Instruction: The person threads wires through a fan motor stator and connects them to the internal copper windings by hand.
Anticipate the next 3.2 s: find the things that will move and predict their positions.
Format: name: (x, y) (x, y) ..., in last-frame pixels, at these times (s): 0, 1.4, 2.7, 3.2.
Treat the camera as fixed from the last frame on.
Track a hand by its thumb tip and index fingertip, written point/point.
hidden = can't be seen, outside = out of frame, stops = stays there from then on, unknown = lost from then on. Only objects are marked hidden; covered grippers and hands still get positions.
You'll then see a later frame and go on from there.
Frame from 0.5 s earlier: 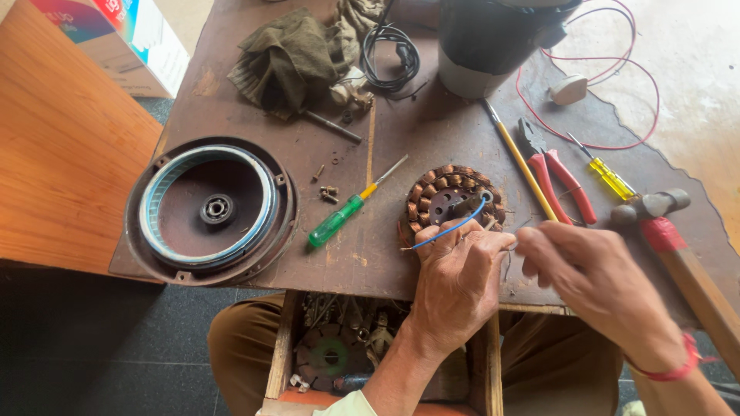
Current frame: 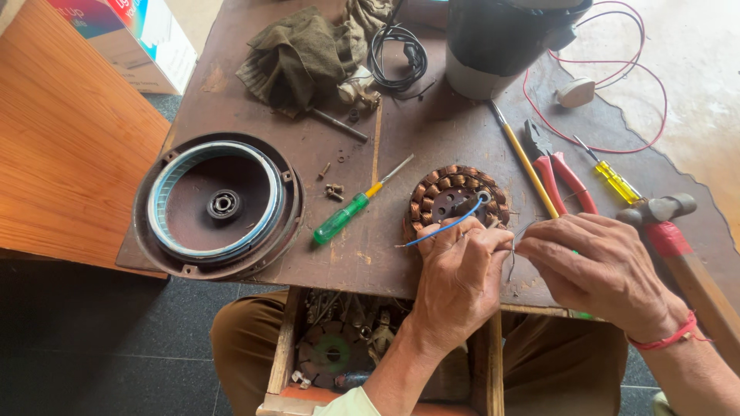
fan motor stator with copper windings: (459, 209) (473, 233) (471, 215) (472, 213)
thin lead wire with beige sleeve: (512, 246) hidden (498, 244) (496, 244)
left hand: (507, 248)/(507, 230) (482, 258)/(492, 241) (488, 254)/(491, 241) (480, 257)/(491, 239)
right hand: (535, 257)/(521, 245) (536, 234)/(530, 220) (509, 253)/(513, 240) (508, 258)/(509, 246)

